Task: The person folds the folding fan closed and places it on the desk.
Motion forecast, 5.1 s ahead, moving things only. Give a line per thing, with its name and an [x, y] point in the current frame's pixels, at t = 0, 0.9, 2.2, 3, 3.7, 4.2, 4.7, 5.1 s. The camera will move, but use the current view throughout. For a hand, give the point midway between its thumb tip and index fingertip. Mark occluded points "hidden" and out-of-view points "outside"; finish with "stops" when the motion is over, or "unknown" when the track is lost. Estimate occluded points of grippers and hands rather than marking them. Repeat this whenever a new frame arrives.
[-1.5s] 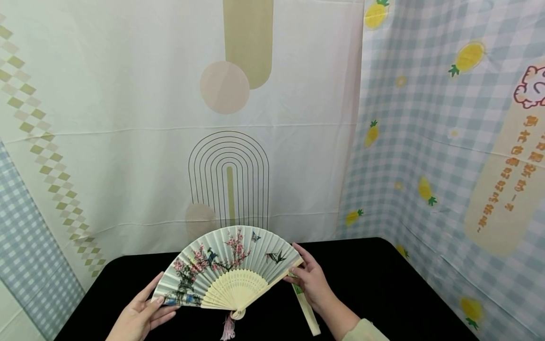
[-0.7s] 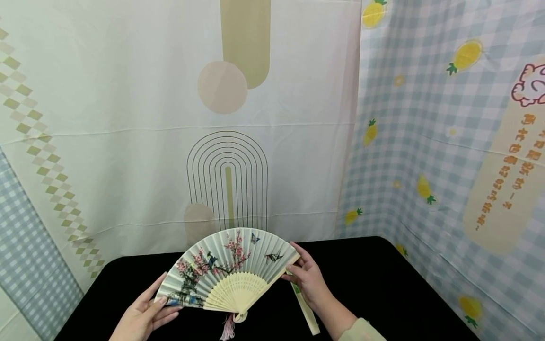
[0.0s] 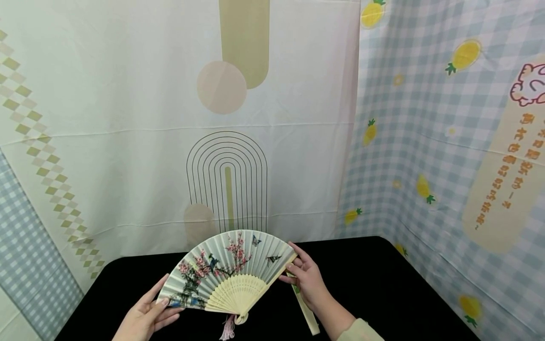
floral folding fan with pink tassel: [234, 275] [235, 277] [238, 281] [239, 284] [240, 286] stops
left hand: [170, 285] [177, 282] [184, 275] [189, 273] [192, 273] stops

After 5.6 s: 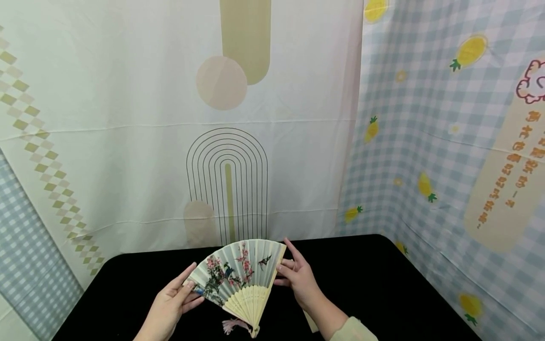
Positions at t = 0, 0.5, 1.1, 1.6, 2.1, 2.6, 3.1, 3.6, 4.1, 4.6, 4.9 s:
left hand: [197, 270] [198, 269] [202, 268] [205, 269] [206, 268] [208, 267] [209, 266] [210, 266] [212, 265] stops
right hand: [283, 251] [281, 251] [279, 251] [277, 252] [276, 253] [272, 254] [274, 253] [272, 254] [271, 256] [270, 260] [269, 260]

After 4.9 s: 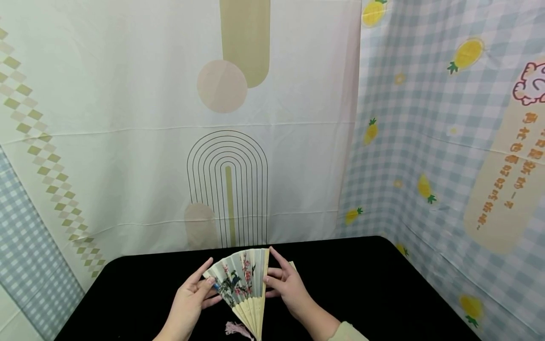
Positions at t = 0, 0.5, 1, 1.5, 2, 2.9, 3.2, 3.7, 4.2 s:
left hand: [216, 267] [219, 265] [221, 264] [223, 263] [226, 263] [232, 264] stops
right hand: [270, 262] [268, 261] [267, 262] [264, 262] [263, 263] stops

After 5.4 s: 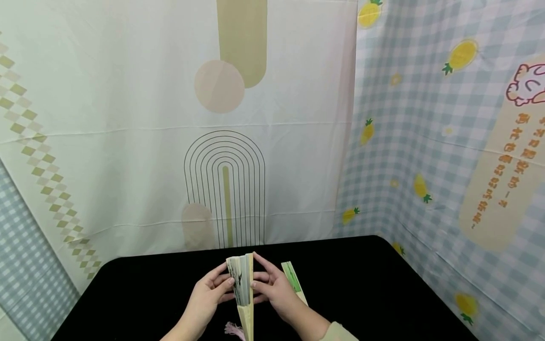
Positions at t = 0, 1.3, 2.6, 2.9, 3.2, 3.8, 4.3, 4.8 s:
right hand: [255, 266] [249, 277] [249, 280] [250, 280] [250, 282] [251, 289] stops

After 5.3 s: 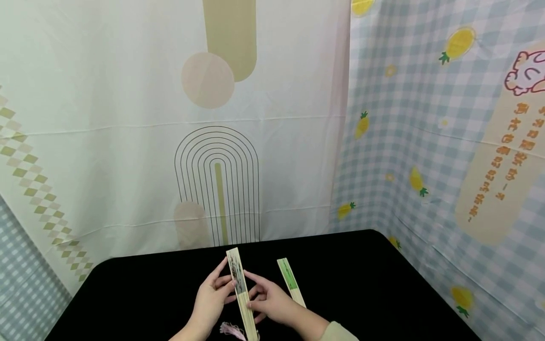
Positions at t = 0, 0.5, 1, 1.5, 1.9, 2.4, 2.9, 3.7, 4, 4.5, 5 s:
floral folding fan with pink tassel: [243, 293] [241, 295] [240, 297] [241, 300] [242, 303] stops
left hand: [234, 267] [232, 268] [233, 275] [234, 280] [235, 285] [236, 292] stops
right hand: [247, 287] [244, 288] [243, 289] [243, 291] [243, 297] stops

